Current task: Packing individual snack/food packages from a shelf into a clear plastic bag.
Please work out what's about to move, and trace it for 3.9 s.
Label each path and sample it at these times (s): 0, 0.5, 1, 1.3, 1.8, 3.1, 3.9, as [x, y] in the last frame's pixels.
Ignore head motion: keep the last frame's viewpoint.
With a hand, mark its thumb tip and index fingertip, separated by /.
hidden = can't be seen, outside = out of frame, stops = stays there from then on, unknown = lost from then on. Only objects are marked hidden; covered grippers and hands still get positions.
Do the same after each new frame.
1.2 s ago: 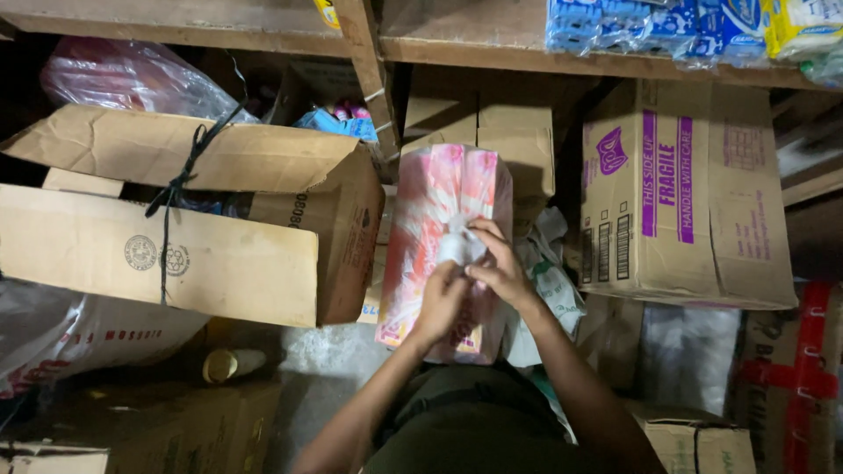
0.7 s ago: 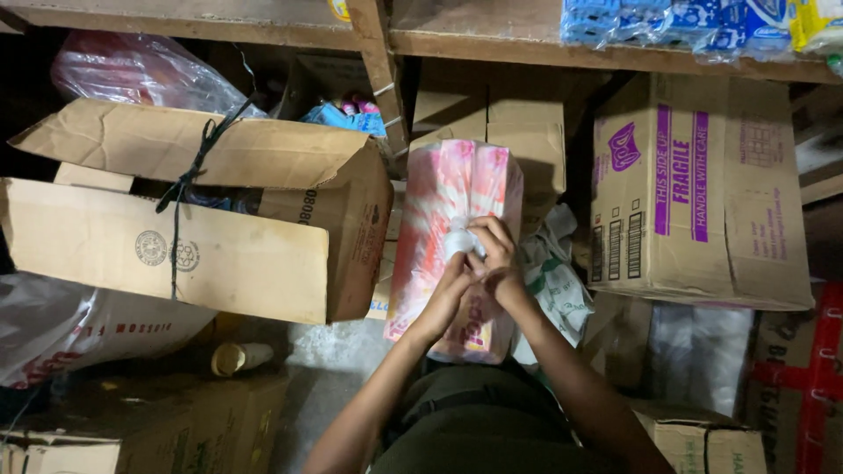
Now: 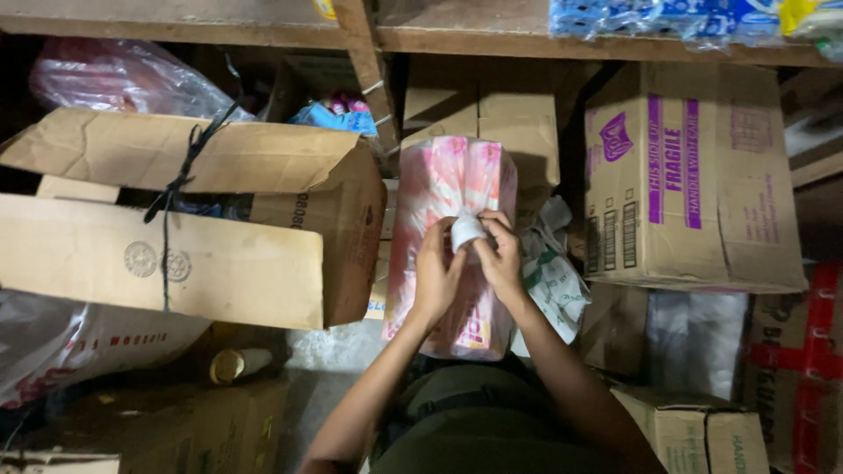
left hand: [464, 251]/[451, 217] [464, 248]/[462, 217] [470, 265]/[468, 240] [456, 261]/[457, 246] [458, 252]/[456, 234] [464, 258]/[457, 229] [450, 264]/[451, 248]
right hand: [474, 237]/[474, 224] [484, 242]/[478, 234] [490, 251]/[479, 251] [473, 252]/[478, 226] [482, 242]/[482, 237] [474, 257]/[469, 216] [464, 236]/[443, 214]

